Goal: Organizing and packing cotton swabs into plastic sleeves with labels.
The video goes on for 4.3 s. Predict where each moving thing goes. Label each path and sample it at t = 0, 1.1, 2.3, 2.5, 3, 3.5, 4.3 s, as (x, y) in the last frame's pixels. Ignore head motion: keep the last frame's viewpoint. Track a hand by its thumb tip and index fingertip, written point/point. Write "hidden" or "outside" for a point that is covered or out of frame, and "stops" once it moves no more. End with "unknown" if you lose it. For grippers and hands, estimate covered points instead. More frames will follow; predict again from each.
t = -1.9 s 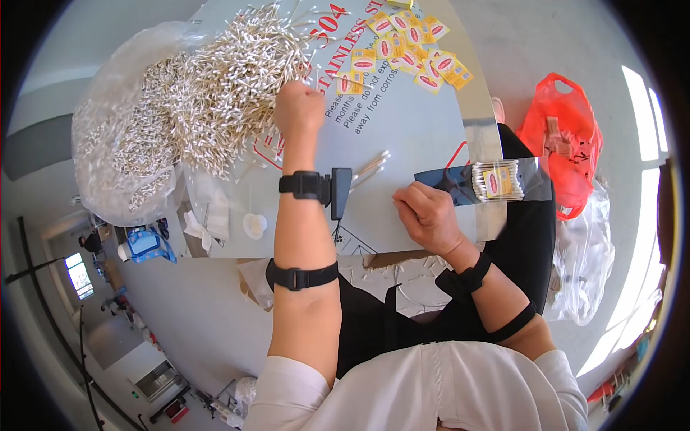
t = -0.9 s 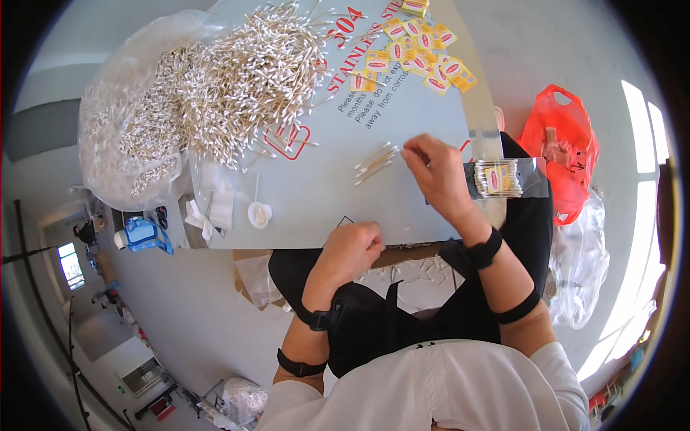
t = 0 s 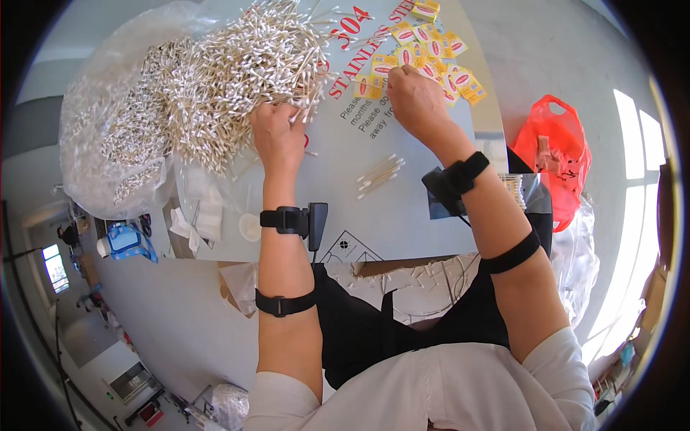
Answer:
small bunch of cotton swabs: (381, 176) (381, 153) (394, 146) (391, 152) (387, 158) (385, 159) (396, 150)
left hand: (303, 123)/(293, 114) (363, 161)/(362, 125) (370, 151)/(367, 147) (370, 154)/(367, 151) (366, 154)/(361, 152) (369, 232)/(363, 226) (371, 151)/(372, 137)
right hand: (391, 89)/(392, 81) (403, 162)/(409, 143) (432, 141)/(435, 138) (420, 136)/(420, 126) (397, 141)/(392, 134) (400, 141)/(394, 135) (421, 144)/(423, 134)

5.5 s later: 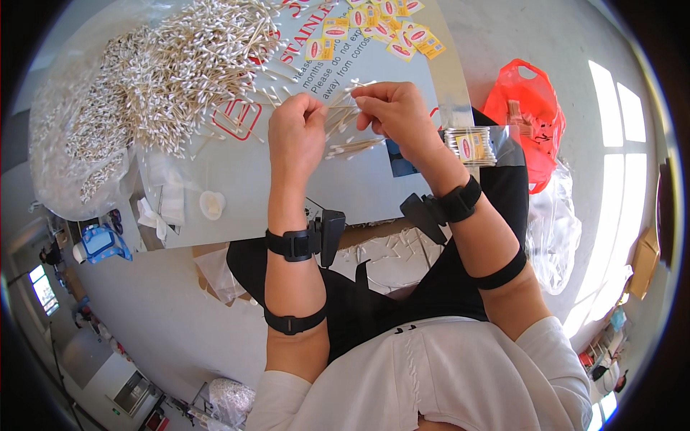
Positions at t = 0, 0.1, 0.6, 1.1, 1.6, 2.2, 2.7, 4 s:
small bunch of cotton swabs: (343, 116) (341, 118) (351, 114) (351, 114) (351, 114) (351, 114) (346, 123) (352, 128)
left hand: (322, 109)/(318, 114) (325, 113)/(321, 118) (321, 114)/(317, 117) (314, 104)/(310, 104) (307, 99)/(304, 98) (293, 106)/(288, 106) (313, 86)/(310, 85) (340, 169)/(336, 163)
right hand: (358, 99)/(351, 98) (351, 104)/(342, 101) (354, 199)/(371, 202) (414, 247)/(413, 245) (393, 78)/(396, 75) (393, 232)/(394, 228) (367, 140)/(368, 132) (380, 148)/(382, 144)

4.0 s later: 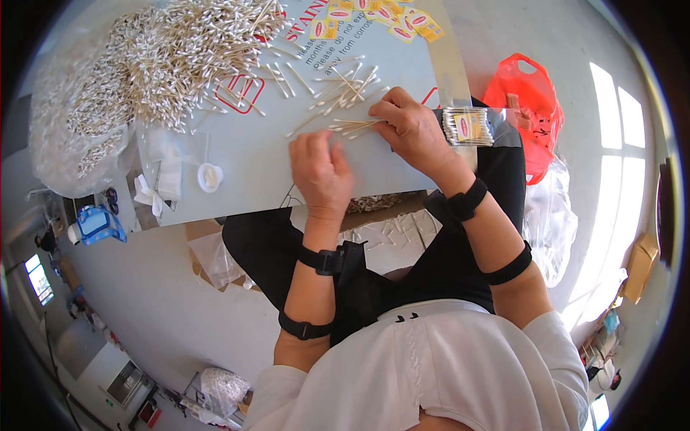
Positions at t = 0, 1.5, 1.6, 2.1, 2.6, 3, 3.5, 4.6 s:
small bunch of cotton swabs: (350, 105) (355, 114) (356, 115) (361, 119) (361, 120) (361, 120) (364, 118) (365, 116)
left hand: (338, 146)/(334, 139) (320, 100)/(321, 94) (323, 103)/(324, 98) (334, 97)/(334, 88) (334, 97)/(334, 93) (320, 110)/(320, 98) (323, 113)/(325, 104) (336, 114)/(307, 88)
right hand: (377, 125)/(379, 121) (381, 108)/(380, 99) (378, 107)/(375, 97) (373, 94)/(375, 85) (402, 71)/(405, 68) (409, 84)/(405, 82) (397, 92)/(399, 90) (396, 89)/(387, 71)

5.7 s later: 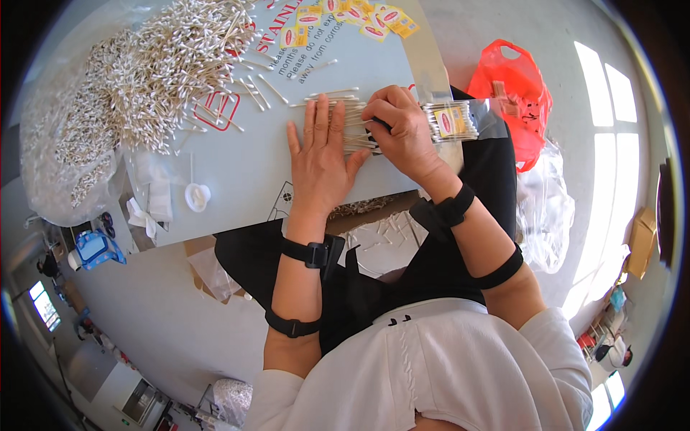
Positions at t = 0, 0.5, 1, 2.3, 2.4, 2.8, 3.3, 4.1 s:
left hand: (359, 149)/(339, 103) (325, 130)/(322, 122) (324, 146)/(296, 119) (349, 157)/(347, 143) (351, 157)/(347, 141) (356, 163)/(354, 146) (371, 167)/(364, 138) (338, 151)/(311, 123)
right hand: (372, 121)/(374, 117) (372, 125)/(369, 122) (388, 112)/(386, 100) (375, 127)/(376, 126) (378, 130)/(379, 128) (381, 142)/(384, 139) (397, 134)/(393, 117) (391, 114)/(384, 95)

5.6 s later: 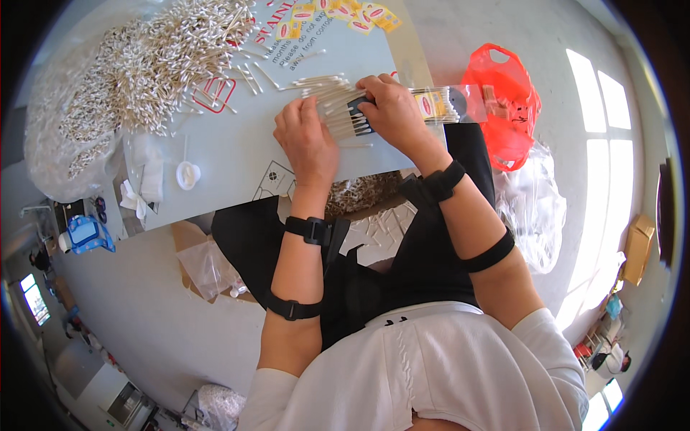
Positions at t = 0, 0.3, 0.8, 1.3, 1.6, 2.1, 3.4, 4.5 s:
small bunch of cotton swabs: (342, 112) (346, 124) (350, 129) (344, 125) (350, 121) (349, 121) (354, 122) (357, 124)
left hand: (319, 120)/(319, 100) (318, 122)/(302, 100) (318, 123)/(306, 99) (330, 120)/(321, 100) (312, 102)/(302, 83) (302, 108)/(290, 89) (374, 152)/(348, 106) unknown
right hand: (364, 104)/(365, 89) (370, 102)/(368, 84) (369, 141)/(369, 97) (359, 129)/(369, 89) (367, 99)/(363, 77) (387, 106)/(386, 85) (382, 132)/(377, 122) (374, 121)/(371, 113)

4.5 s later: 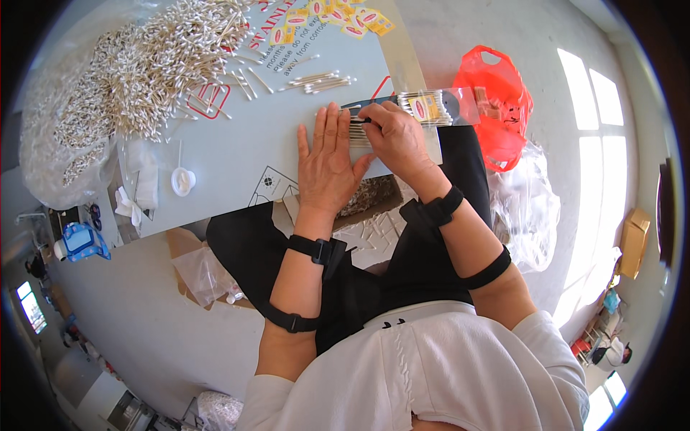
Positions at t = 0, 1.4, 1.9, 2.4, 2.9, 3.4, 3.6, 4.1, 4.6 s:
small bunch of cotton swabs: (351, 128) (352, 130) (352, 129) (346, 131) (356, 123) (363, 118) (364, 118) (388, 113) (395, 110)
right hand: (368, 125)/(365, 117) (351, 100)/(352, 99) (351, 78)/(350, 74) (371, 109)/(367, 89) (391, 92)/(387, 76) (377, 133)/(366, 103) (410, 103)/(415, 66) unknown

